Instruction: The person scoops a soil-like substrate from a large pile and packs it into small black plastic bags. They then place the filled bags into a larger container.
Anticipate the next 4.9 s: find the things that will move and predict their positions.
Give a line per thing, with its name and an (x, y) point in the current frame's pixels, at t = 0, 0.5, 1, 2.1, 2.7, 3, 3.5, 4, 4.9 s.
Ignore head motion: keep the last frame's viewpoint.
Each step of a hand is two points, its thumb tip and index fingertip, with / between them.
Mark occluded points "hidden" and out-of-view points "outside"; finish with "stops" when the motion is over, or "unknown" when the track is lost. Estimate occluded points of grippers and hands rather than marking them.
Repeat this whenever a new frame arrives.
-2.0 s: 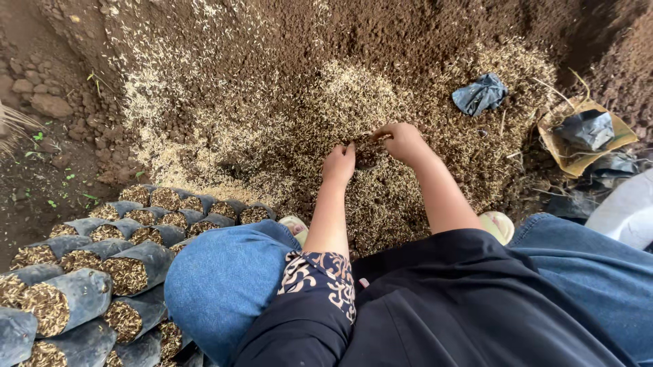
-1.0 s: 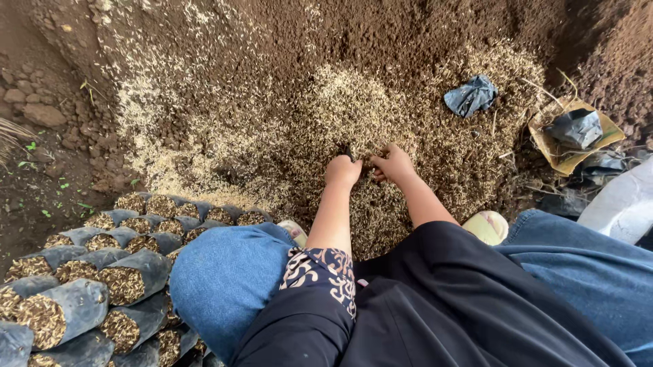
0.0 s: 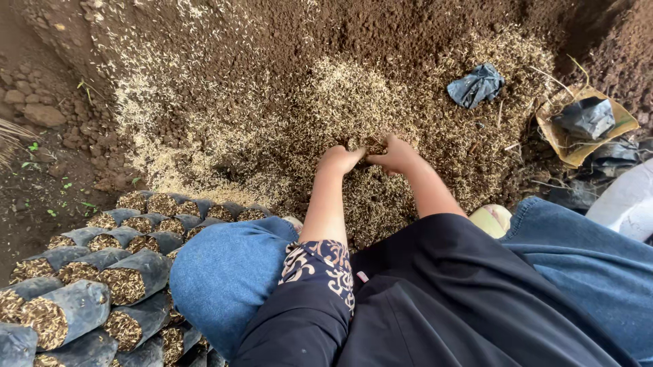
small black plastic bag filled with soil: (365, 155) (367, 149) (369, 124) (153, 351) (248, 351) (248, 351) hidden hidden hidden
left hand: (363, 144)/(346, 158) (352, 145)/(351, 154) (353, 124)/(352, 133) outside (245, 346)/(250, 349) (252, 353)/(240, 356) (238, 326)/(234, 332) (256, 121)/(246, 122) (438, 99)/(432, 97)
right hand: (368, 158)/(386, 144) (377, 143)/(382, 146) (384, 119)/(390, 116) (131, 364)/(143, 338) (179, 349)/(183, 324) (187, 348)/(189, 324) (180, 334)/(183, 310) (297, 85)/(301, 87) (457, 90)/(461, 69)

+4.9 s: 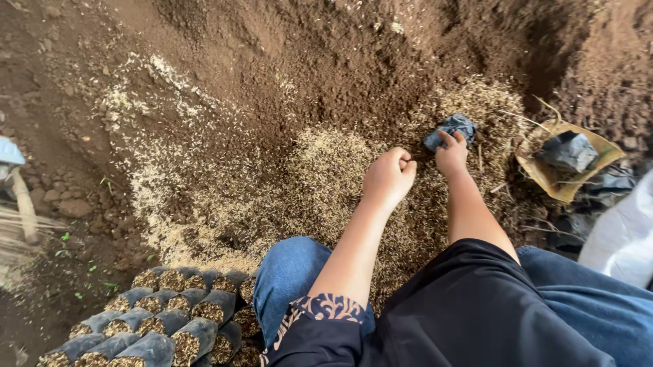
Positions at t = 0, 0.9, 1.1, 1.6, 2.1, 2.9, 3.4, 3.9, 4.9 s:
small black plastic bag: (445, 136) (376, 172) (369, 181) (363, 202) (352, 212) (369, 191) (364, 190) (369, 190) (375, 188)
left hand: (414, 164)/(409, 162) (371, 156)/(372, 158) (351, 170)/(355, 175) (352, 190)/(352, 192) (341, 192)/(340, 197) (362, 192)/(348, 179) (348, 190)/(343, 183) (352, 188)/(353, 181) (351, 194)/(353, 188)
right hand: (438, 144)/(439, 124) (379, 170)/(382, 167) (383, 173)/(386, 175) (366, 194)/(377, 177) (355, 182)/(351, 185) (380, 175)/(377, 167) (379, 182)/(378, 184) (384, 176)/(381, 173) (374, 190)/(368, 183)

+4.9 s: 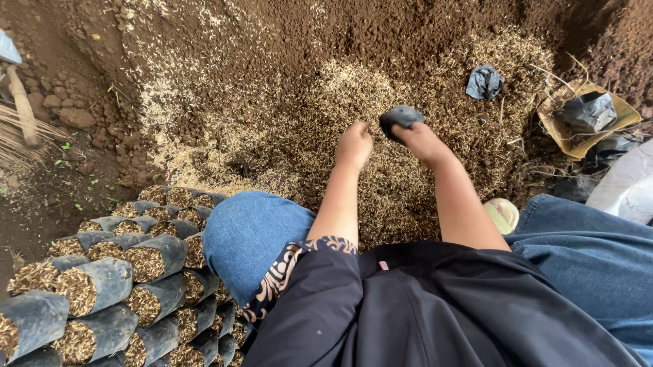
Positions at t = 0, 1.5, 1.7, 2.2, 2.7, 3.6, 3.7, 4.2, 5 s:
small black plastic bag: (399, 122) (378, 136) (379, 139) (370, 135) (350, 112) (370, 139) (372, 138) (369, 146) (369, 147)
left hand: (368, 134)/(369, 130) (362, 125)/(363, 120) (365, 131)/(358, 116) (374, 146)/(361, 125) (334, 111)/(333, 108) (358, 139)/(356, 138) (360, 140)/(358, 135) (360, 142)/(356, 139) (355, 135)/(352, 142)
right hand: (394, 129)/(388, 123) (393, 114)/(379, 122) (401, 108)/(372, 125) (380, 110)/(362, 128) (381, 127)/(379, 122) (398, 119)/(410, 102) (395, 120)/(397, 104) (380, 134)/(389, 117) (383, 156)/(379, 129)

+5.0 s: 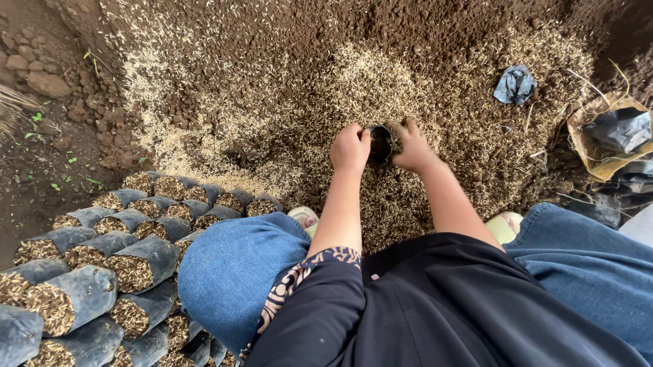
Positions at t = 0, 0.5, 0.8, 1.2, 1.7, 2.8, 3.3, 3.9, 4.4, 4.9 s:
small black plastic bag: (380, 145) (381, 151) (376, 150) (373, 150) (372, 150) (369, 161) (374, 153) (375, 151) (376, 152) (372, 158)
left hand: (366, 130)/(361, 137) (367, 137)/(362, 149) (369, 137)/(364, 144) (364, 139)/(360, 139) (362, 138)/(359, 139) (361, 164)/(351, 160) (363, 152)/(358, 149) (363, 148)/(360, 146) (365, 150)/(359, 148) (362, 161)/(360, 157)
right hand: (393, 154)/(392, 124) (404, 136)/(412, 119) (391, 144)/(389, 126) (384, 142)/(380, 126) (380, 140)/(390, 123) (367, 110)/(378, 76) (399, 118)/(402, 105) (393, 140)/(378, 131) (375, 125)/(370, 115) (375, 110)/(368, 103)

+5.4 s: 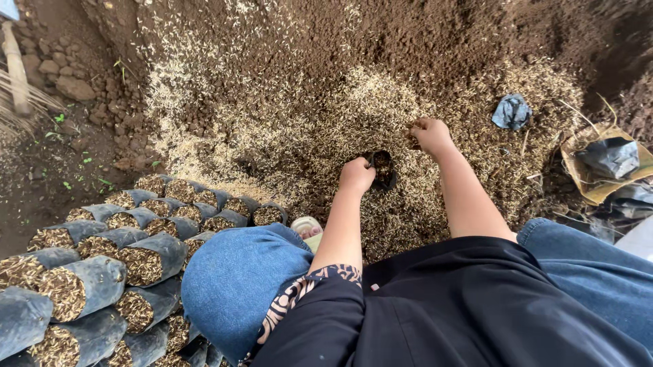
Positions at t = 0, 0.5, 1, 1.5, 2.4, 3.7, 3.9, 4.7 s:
small black plastic bag: (382, 170) (381, 170) (380, 170) (398, 167) (403, 169) (396, 170) (395, 171) (396, 176)
left hand: (372, 170)/(368, 168) (371, 168)/(368, 170) (371, 167)/(367, 169) (382, 164)/(378, 164) (395, 159)/(391, 161) (381, 175)/(377, 173) (383, 171)/(375, 160) (385, 161)/(386, 164)
right hand: (412, 130)/(412, 124) (407, 147)/(403, 142) (393, 168)/(401, 158) (411, 154)/(404, 151) (412, 193)/(402, 167) (413, 180)/(404, 176) (404, 188)/(397, 173) (396, 191)/(401, 181)

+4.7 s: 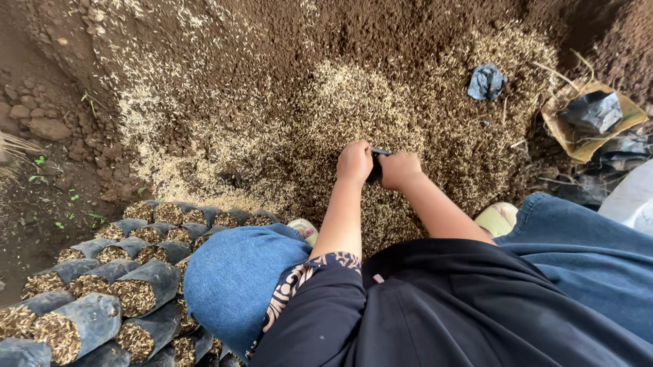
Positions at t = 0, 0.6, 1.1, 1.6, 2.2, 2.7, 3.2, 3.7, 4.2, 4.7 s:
left hand: (367, 151)/(368, 153) (367, 154)/(361, 148) (376, 144)/(374, 142) (371, 182)/(371, 177) (356, 176)/(357, 168) (344, 150)/(336, 140) (333, 148)/(327, 139) (351, 148)/(347, 146) (362, 155)/(357, 151) (364, 156)/(358, 145)
right hand: (383, 179)/(387, 167) (388, 155)/(399, 143) (400, 163)/(391, 146) (385, 142)/(386, 137) (380, 149)/(365, 142) (391, 119)/(391, 113) (330, 109)/(324, 89) (388, 122)/(386, 116) (378, 147)/(369, 142) (388, 150)/(373, 146)

